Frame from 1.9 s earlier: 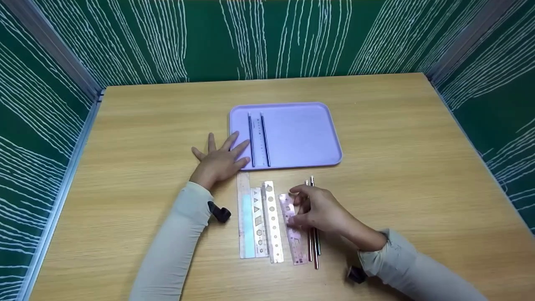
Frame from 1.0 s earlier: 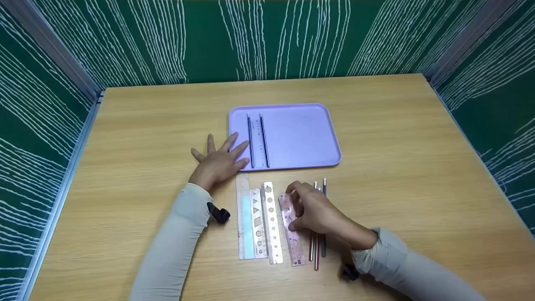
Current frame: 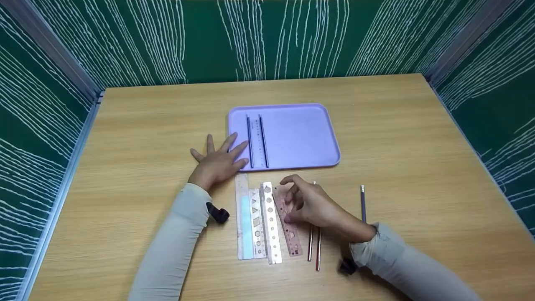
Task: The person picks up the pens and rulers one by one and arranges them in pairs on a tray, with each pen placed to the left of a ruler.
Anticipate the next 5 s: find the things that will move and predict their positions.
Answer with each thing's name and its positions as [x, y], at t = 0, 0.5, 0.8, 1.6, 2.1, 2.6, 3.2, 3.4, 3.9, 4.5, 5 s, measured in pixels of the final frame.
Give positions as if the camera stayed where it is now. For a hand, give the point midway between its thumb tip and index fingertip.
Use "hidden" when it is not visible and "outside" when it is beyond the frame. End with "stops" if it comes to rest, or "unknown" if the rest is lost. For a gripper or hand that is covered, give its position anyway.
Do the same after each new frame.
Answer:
pink transparent ruler: [288, 220] [281, 217] [278, 218] [275, 216] [276, 211] [275, 201] [276, 186] [276, 176] [275, 160] [271, 147] [270, 142]
right hand: [293, 200] [285, 198] [282, 199] [279, 197] [280, 191] [284, 176] [286, 161] [288, 156] [287, 142] [284, 128] [283, 124]

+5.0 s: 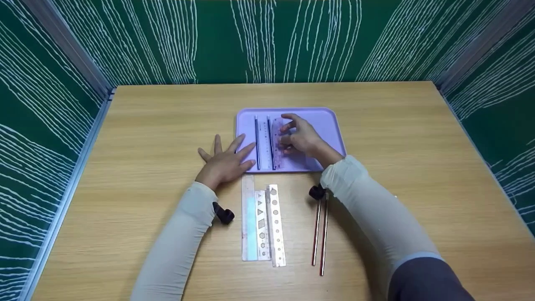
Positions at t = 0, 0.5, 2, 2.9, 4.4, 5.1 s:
dark blue pencil: [399, 215] [399, 215] [399, 215] [399, 215] [375, 239] [372, 241]
right hand: [291, 127] [289, 129] [332, 144] [389, 166] [383, 190] [379, 194]

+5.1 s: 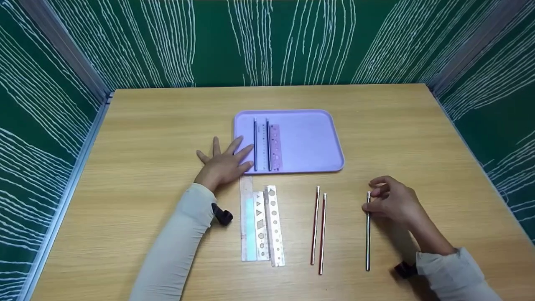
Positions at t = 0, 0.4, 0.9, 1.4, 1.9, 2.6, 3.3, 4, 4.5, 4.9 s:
dark blue pencil: [368, 231] [368, 228] [360, 219] [348, 208] [335, 193] [316, 170] [300, 153] [292, 147] [288, 142] [287, 140]
right hand: [375, 194] [374, 194] [363, 188] [355, 177] [345, 164] [325, 152] [311, 138] [302, 131] [299, 126] [297, 125]

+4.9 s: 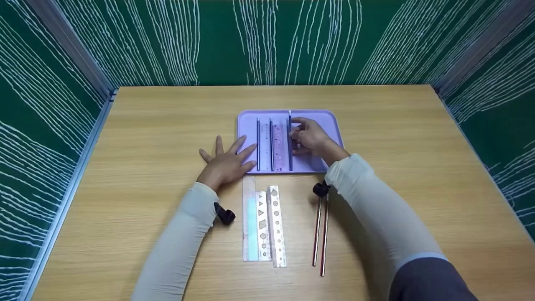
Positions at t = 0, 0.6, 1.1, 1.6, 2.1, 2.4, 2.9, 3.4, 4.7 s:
right hand: [301, 125] [300, 129] [299, 132] [298, 135] [300, 137] [300, 138] [294, 155] [291, 176] [287, 200]

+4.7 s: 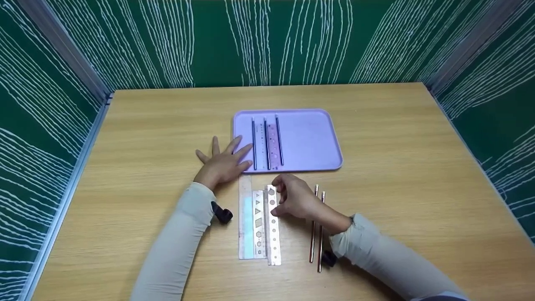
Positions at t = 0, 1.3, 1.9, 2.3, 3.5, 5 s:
clear stencil ruler with round holes: [273, 224] [277, 214] [280, 207] [287, 192] [294, 159] [288, 141]
right hand: [283, 198] [289, 189] [293, 179] [300, 168] [308, 144] [303, 128]

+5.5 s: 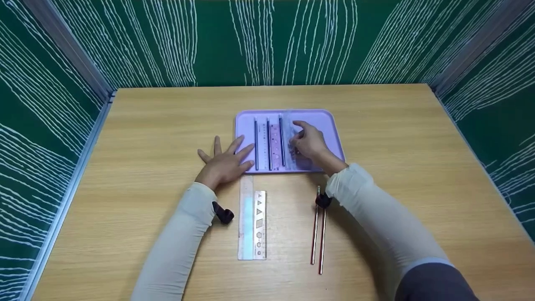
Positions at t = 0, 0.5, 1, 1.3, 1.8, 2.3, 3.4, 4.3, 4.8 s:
shiny copper pencil: [323, 232] [323, 232] [323, 232] [323, 232] [323, 232] [323, 232] [322, 233] [331, 220] [334, 220]
right hand: [303, 129] [302, 132] [303, 133] [306, 133] [318, 135] [331, 154] [333, 193] [340, 188] [339, 193]

